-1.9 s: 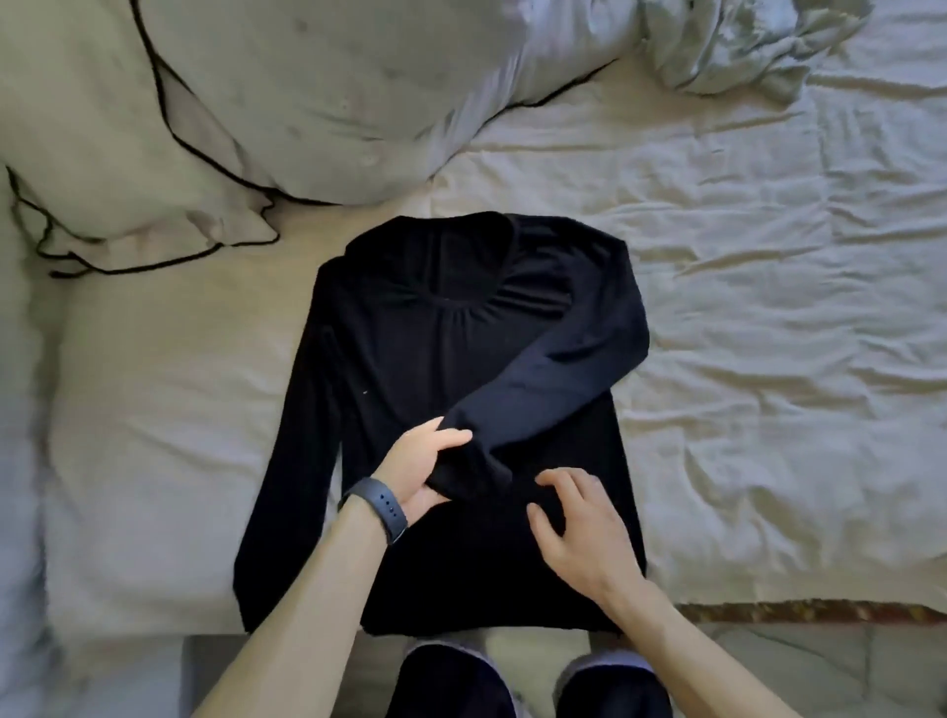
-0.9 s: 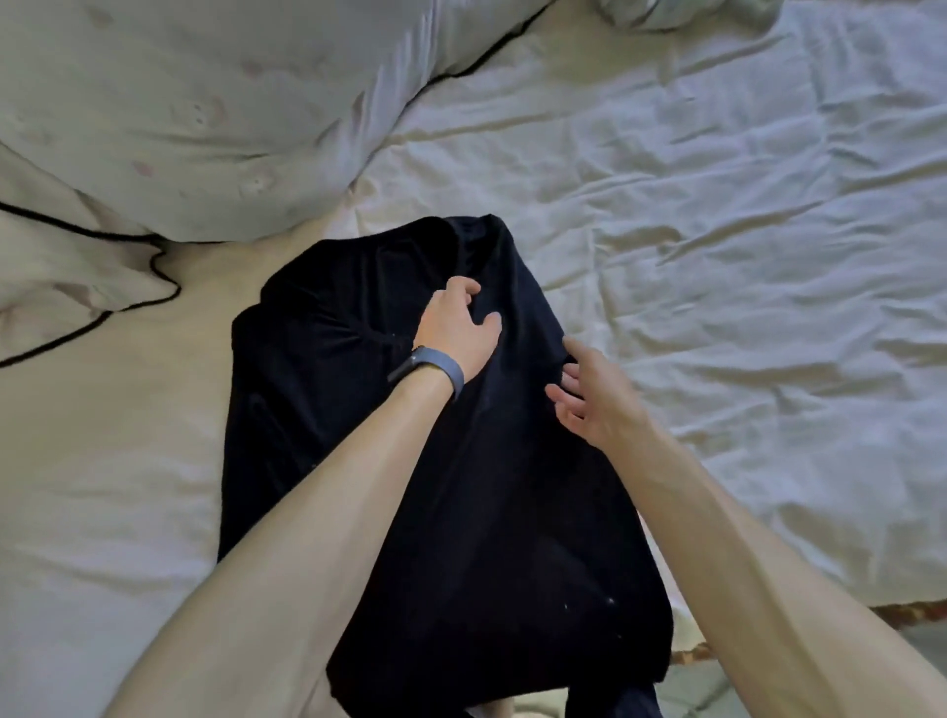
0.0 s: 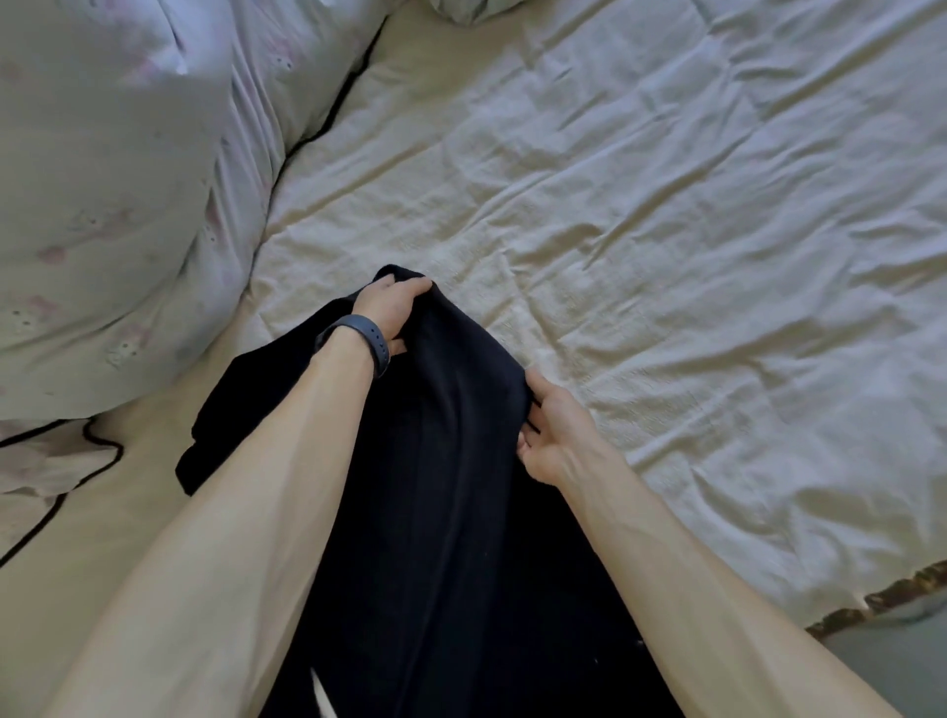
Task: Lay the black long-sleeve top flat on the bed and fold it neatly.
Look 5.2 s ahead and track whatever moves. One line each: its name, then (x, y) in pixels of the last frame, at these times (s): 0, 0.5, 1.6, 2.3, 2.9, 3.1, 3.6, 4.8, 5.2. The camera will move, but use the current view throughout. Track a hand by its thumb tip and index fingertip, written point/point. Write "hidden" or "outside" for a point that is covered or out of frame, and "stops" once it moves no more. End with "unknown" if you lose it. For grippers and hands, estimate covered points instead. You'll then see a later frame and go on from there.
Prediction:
black long-sleeve top: (414, 526) (428, 530) (421, 552) (405, 582) (409, 589) (412, 584) (416, 568) (417, 586) outside
left hand: (430, 280)/(427, 282) (444, 283)/(407, 272) (402, 609)/(395, 602) outside outside outside outside outside outside
right hand: (523, 369)/(507, 380) (504, 379)/(521, 391) (472, 594)/(508, 573) outside outside outside outside outside/(380, 686) outside

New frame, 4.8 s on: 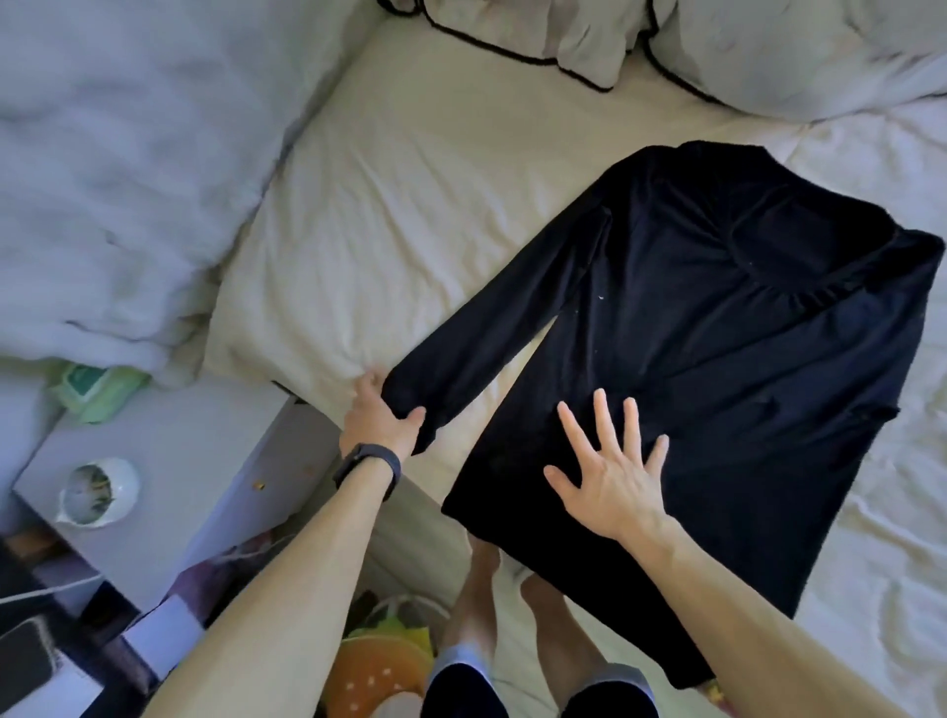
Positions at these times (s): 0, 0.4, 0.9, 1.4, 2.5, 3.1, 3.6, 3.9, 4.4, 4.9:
black long-sleeve top: (703, 392) (730, 392) (711, 400) (722, 402) (683, 346) (702, 372) (705, 390) (700, 401) (698, 416) (701, 427)
left hand: (420, 410)/(382, 387) (408, 330)/(394, 314) (690, 609)/(727, 591) (633, 439)/(645, 423) (566, 268)/(575, 259) (625, 313)/(653, 278) (558, 509)/(589, 468) (493, 480)/(459, 456) (499, 497)/(489, 488) (470, 515)/(460, 492)
right hand: (545, 467)/(565, 402) (543, 298)/(531, 335) (726, 561)/(721, 542) (748, 545)/(775, 527) (656, 156)/(673, 169) (657, 465)/(700, 437) (674, 609)/(719, 581) (728, 651)/(731, 662) (713, 649)/(714, 643) (742, 687)/(737, 686)

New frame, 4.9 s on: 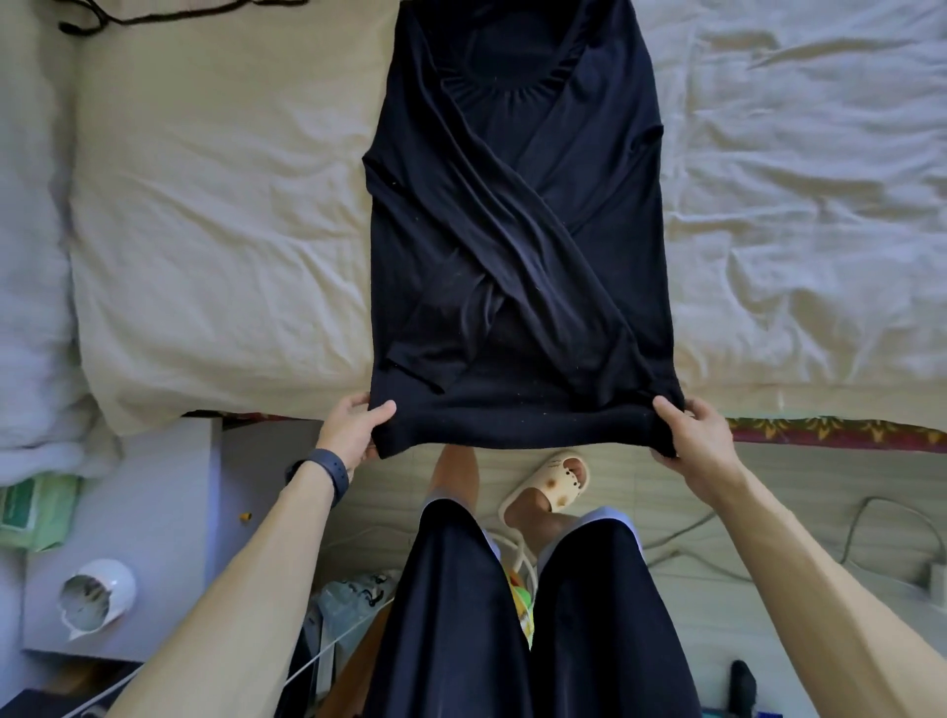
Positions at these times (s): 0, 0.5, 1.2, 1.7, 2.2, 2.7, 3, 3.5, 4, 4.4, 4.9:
black long-sleeve top: (518, 222) (515, 144) (515, 126) (518, 105) (517, 95) (514, 100) (512, 95) (513, 161) stops
left hand: (392, 403)/(381, 394) (360, 169)/(358, 157) (406, 65)/(399, 48) outside/(369, 24) (383, 18)/(364, 47) (391, 180)/(374, 212) (373, 185)/(382, 205) (341, 257)/(349, 273) (515, 205)/(512, 167) (469, 127)/(459, 80) (460, 98)/(446, 53)
right hand: (657, 396)/(657, 399) (668, 155)/(671, 144) (636, 70)/(640, 46) outside outside/(663, 23) (646, 176)/(644, 204) (623, 178)/(618, 196) (671, 240)/(668, 242) (521, 184)/(525, 143) (558, 114)/(580, 64) (577, 73)/(599, 27)

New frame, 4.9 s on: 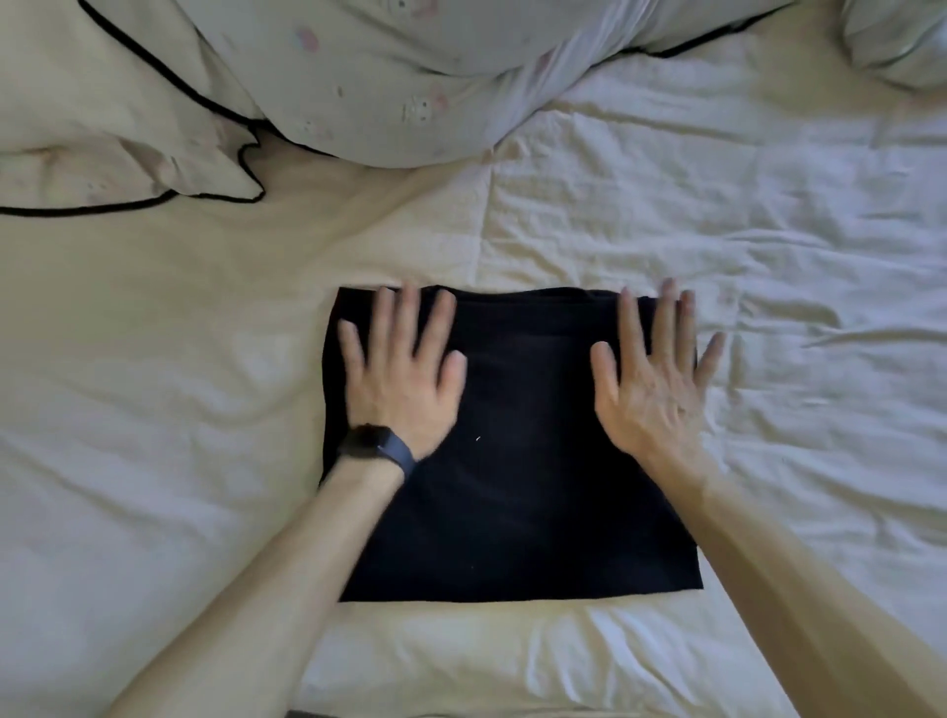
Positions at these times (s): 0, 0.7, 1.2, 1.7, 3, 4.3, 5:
black long-sleeve top: (515, 444) (498, 436) (550, 461) (493, 453) (395, 433) (417, 435) (409, 436)
left hand: (453, 356)/(439, 298) (671, 585)/(686, 508) (667, 521)/(660, 520) (578, 537)/(594, 543) (409, 483)/(394, 410) (417, 401)/(404, 340) (380, 524)/(344, 467)
right hand: (604, 345)/(635, 291) (728, 501)/(744, 447) (745, 501)/(718, 505) (651, 356)/(662, 359) (479, 462)/(482, 447) (437, 339)/(453, 291) (444, 549)/(487, 500)

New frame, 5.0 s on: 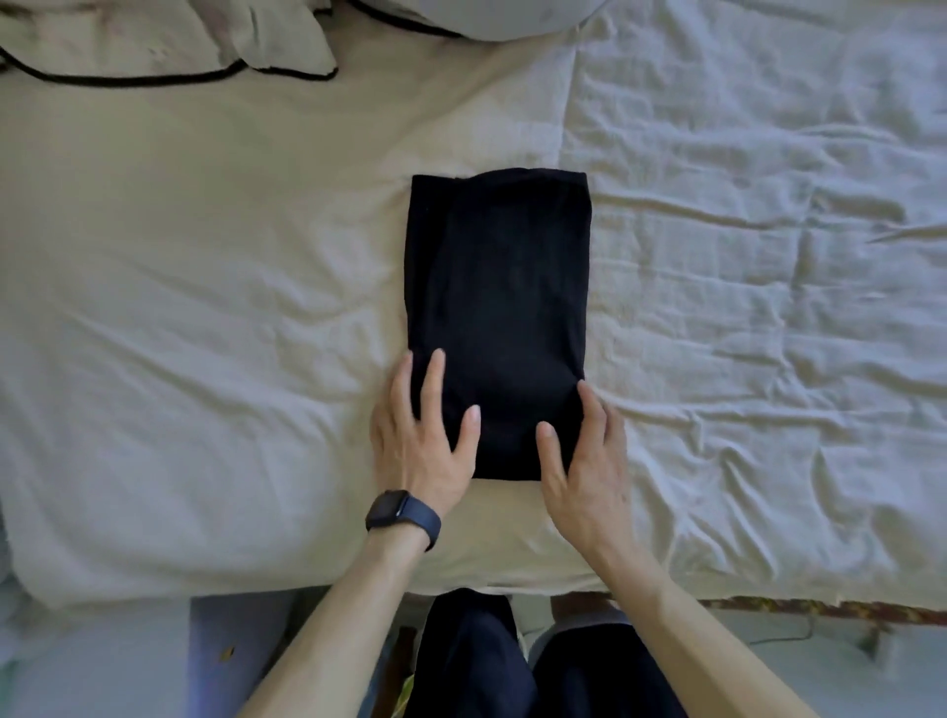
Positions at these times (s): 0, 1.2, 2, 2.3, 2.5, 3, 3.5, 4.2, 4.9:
black long-sleeve top: (499, 326) (538, 476) (562, 584) (551, 494) (536, 465) (539, 465) (547, 465) hidden hidden
left hand: (471, 410)/(434, 357) (450, 582)/(443, 571) (505, 673)/(498, 652) (464, 441)/(466, 447) (444, 402)/(443, 415) (470, 426)/(437, 427) (474, 441)/(467, 428) unknown
right hand: (541, 426)/(573, 385) (629, 584)/(620, 583) (657, 683)/(660, 650) (635, 450)/(633, 451) (621, 403)/(618, 422) (608, 427)/(614, 427) (626, 439)/(622, 417) unknown

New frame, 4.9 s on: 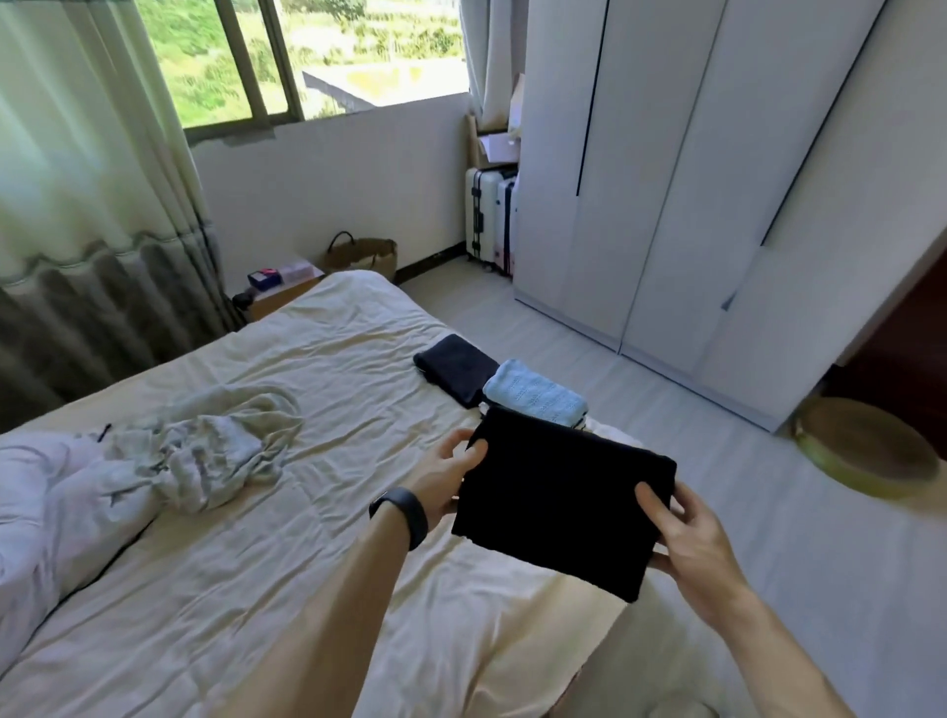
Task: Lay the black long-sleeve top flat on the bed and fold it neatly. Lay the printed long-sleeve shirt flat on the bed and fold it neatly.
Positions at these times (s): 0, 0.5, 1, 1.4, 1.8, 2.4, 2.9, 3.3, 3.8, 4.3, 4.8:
black long-sleeve top: (562, 500) (578, 426) (589, 400) (546, 376) (541, 383) (530, 393) stops
left hand: (486, 444)/(491, 446) (509, 399)/(512, 401) (545, 374)/(542, 379) (516, 350)/(514, 352) (516, 360)/(514, 363) (533, 382)/(536, 373) (536, 385)/(534, 380) (535, 368)/(531, 358) (454, 372)/(424, 360) (174, 477)/(135, 449) (132, 496)/(114, 468)
right hand: (638, 488)/(631, 472) (630, 408)/(627, 402) (621, 395)/(619, 398) (576, 376)/(576, 382) (567, 385)/(570, 395) (536, 398)/(542, 385) (532, 410)/(542, 390) (573, 378)/(561, 369) (512, 320)/(497, 317) (301, 372)/(279, 362) (241, 421)/(228, 408)

